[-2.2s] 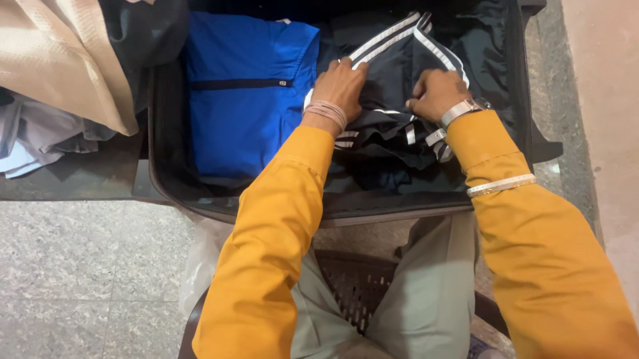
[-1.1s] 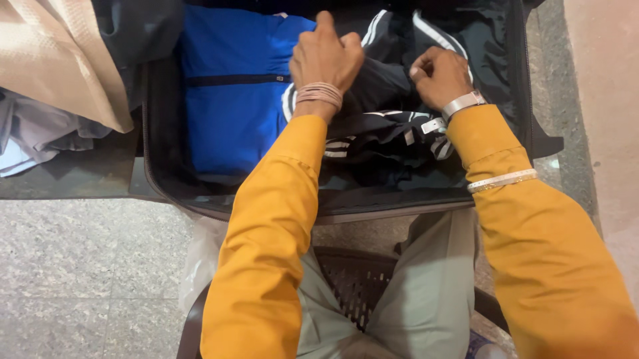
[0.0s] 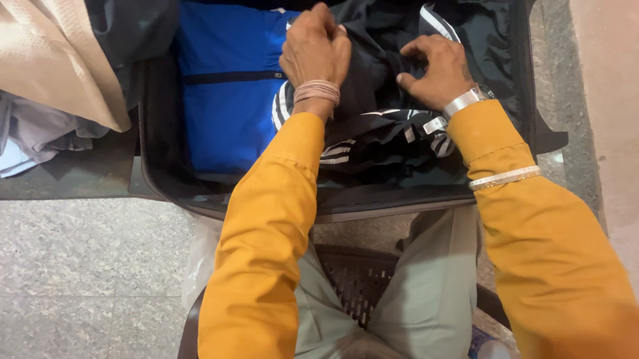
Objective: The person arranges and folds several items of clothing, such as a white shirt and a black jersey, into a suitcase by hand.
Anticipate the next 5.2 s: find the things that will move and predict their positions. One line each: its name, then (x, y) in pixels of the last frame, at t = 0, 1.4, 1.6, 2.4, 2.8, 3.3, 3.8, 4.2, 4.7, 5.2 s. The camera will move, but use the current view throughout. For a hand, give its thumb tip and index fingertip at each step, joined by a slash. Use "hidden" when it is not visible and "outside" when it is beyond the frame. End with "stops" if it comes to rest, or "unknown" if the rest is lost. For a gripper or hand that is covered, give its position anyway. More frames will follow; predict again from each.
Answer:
black jersey with white stripes and red-white print: (377, 88) (372, 86) (373, 84) (386, 71) (383, 69) (376, 99) (365, 99) (362, 96) (383, 104) (389, 106)
left hand: (340, 27)/(330, 27) (322, 36)/(312, 25) (314, 33)/(307, 21) (394, 73)/(374, 40) (337, 13)/(331, 9) (347, 80)/(357, 87) (352, 74)/(342, 50) (323, 22)/(309, 23) (369, 82)/(375, 63) (377, 69)/(375, 65)
right hand: (401, 78)/(405, 54) (434, 88)/(431, 73) (434, 92)/(431, 78) (409, 43)/(405, 42) (421, 32)/(414, 51) (389, 74)/(390, 78) (380, 118)/(379, 104) (404, 85)/(412, 71) (403, 87)/(405, 67) (412, 81)/(410, 66)

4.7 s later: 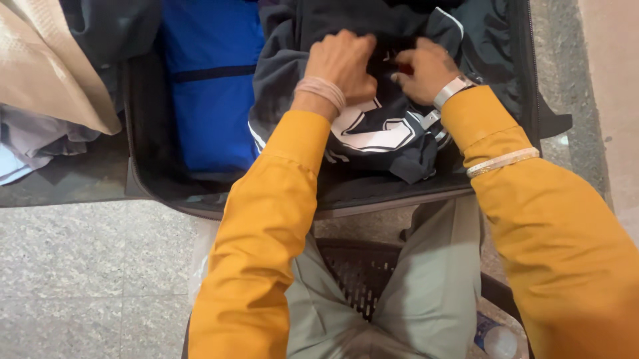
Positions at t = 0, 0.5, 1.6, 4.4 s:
black jersey with white stripes and red-white print: (374, 95) (382, 97) (361, 92) (362, 96)
left hand: (359, 73)/(364, 53) (367, 60)/(365, 55) outside/(283, 14) (329, 16)/(328, 14)
right hand: (395, 77)/(396, 56) (404, 71)/(401, 56) (429, 38)/(442, 32) (392, 45)/(407, 21)

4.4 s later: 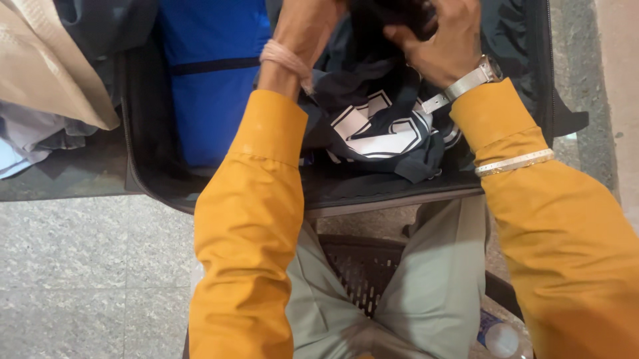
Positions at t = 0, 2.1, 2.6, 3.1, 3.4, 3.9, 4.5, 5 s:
black jersey with white stripes and red-white print: (367, 90) (377, 89) (374, 94) (375, 92) (375, 95) (364, 90) (347, 84) (356, 90)
left hand: (333, 5)/(333, 2) outside/(270, 13) unknown
right hand: (400, 35)/(416, 9) outside outside (420, 50)/(447, 25) (424, 89)/(446, 31) unknown

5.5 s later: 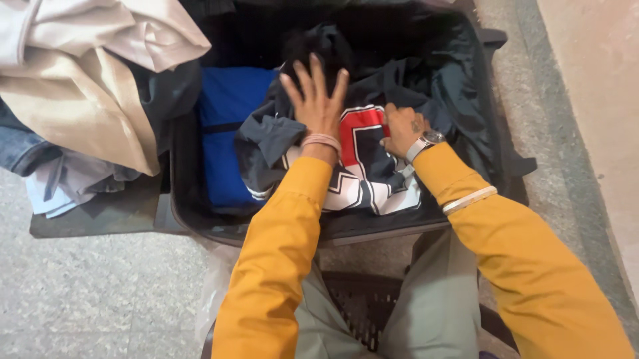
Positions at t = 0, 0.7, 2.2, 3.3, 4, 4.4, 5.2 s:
black jersey with white stripes and red-white print: (354, 130) (338, 138) (354, 110) (345, 113) (367, 104) (335, 88) (375, 85)
left hand: (329, 96)/(338, 69) (246, 78)/(220, 52) (300, 58)/(296, 23) (279, 37)/(275, 37) (367, 108)/(355, 99) (303, 24)/(318, 29) (371, 125)/(389, 75)
right hand: (383, 141)/(387, 119) (376, 141)/(380, 126) (423, 76)/(464, 25) (369, 102)/(387, 77) (431, 49)/(430, 51) (352, 131)/(355, 97) (461, 54)/(448, 50)

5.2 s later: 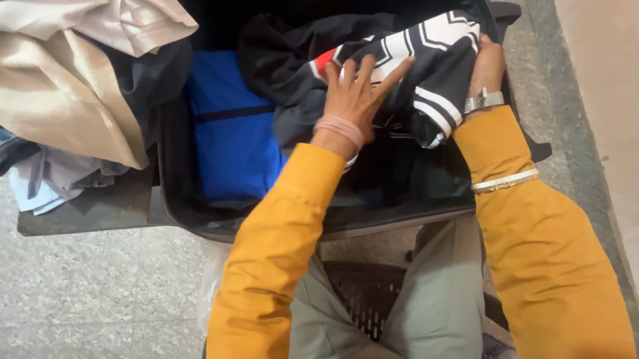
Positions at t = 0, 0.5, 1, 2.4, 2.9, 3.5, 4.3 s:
black jersey with white stripes and red-white print: (384, 70) (384, 43) (347, 60) (382, 58) (394, 62) (403, 52) (411, 56)
left hand: (381, 114)/(403, 58) (291, 22)/outside (299, 18)/(313, 13) (279, 6)/(302, 3) (379, 81)/(353, 14) (322, 45)/outside (307, 36)/outside
right hand: (477, 35)/(463, 30) (477, 24)/(478, 27) (391, 88)/(421, 18) (478, 10)/(459, 11) (433, 57)/(436, 52) (457, 54)/(454, 16) (453, 48)/(464, 20)

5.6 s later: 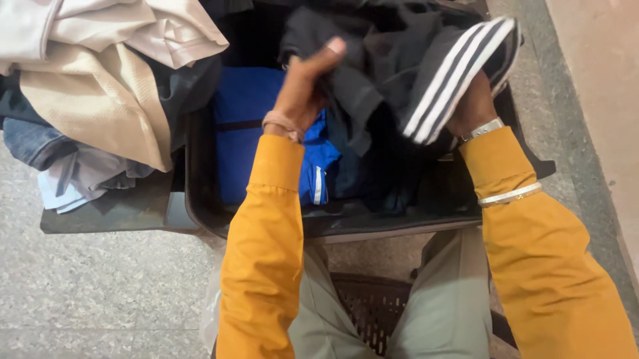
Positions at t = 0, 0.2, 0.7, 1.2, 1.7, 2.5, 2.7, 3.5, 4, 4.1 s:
black jersey with white stripes and red-white print: (404, 75) (381, 95) (406, 107) (368, 96) (380, 121) (341, 101) (342, 96) (370, 111) (374, 78) (388, 87)
left hand: (349, 57)/(339, 45) (368, 106)/(351, 77) (369, 99)/(360, 78) (281, 39)/(286, 27) (325, 99)/(308, 86) (238, 62)/(265, 39) (268, 71)/(293, 52) (358, 95)/(338, 97) (285, 45)/(309, 40) (310, 43)/(325, 56)
right hand: (455, 67)/(432, 59) (411, 88)/(412, 109) (427, 85)/(425, 83) (409, 126)/(401, 93) (443, 107)/(458, 69) (431, 77)/(445, 74) (387, 130)/(401, 114) (411, 106)/(411, 78) (478, 44)/(485, 12) (490, 45)/(493, 9)

